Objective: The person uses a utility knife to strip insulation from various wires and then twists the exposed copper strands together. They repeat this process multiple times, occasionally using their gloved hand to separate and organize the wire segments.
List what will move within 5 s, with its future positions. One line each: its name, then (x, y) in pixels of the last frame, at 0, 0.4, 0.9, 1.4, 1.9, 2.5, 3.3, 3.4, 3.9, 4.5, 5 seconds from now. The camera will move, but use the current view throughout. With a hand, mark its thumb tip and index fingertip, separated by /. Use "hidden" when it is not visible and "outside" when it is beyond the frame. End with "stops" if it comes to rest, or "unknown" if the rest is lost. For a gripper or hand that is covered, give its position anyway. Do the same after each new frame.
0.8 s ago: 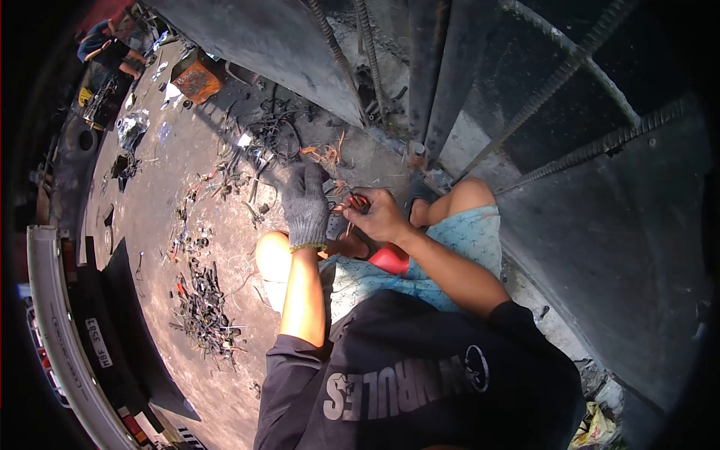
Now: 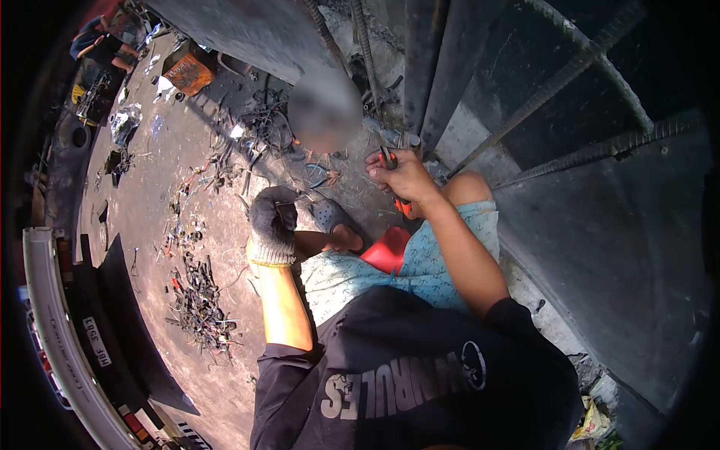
orange and black utility knife: (394, 180) (391, 182) (356, 203) (349, 204) (360, 197) (383, 178) (326, 160) (329, 162) (336, 173) (253, 186) (262, 171)
bunch of stripped copper wire strands: (281, 207) (259, 204) (326, 201) (326, 200) (341, 194) (285, 192) (226, 191) (220, 191) (238, 175) (231, 179) (216, 185)
left hand: (273, 202)/(286, 194) (257, 184)/(254, 192) (331, 189)/(326, 191) (320, 185)/(317, 182) (332, 177)/(335, 180) (278, 176)/(289, 177) (235, 211)/(237, 209) (230, 179)/(232, 180) (248, 165)/(251, 170) (235, 168)/(234, 174) (225, 172)/(228, 173)
right hand: (369, 173)/(366, 165) (365, 173)/(365, 165) (337, 208)/(340, 205) (332, 204)/(331, 196) (341, 193)/(342, 192) (359, 176)/(370, 175) (309, 157)/(316, 153) (321, 168)/(326, 162) (331, 176)/(333, 171) (247, 191)/(245, 184) (254, 173)/(258, 164)

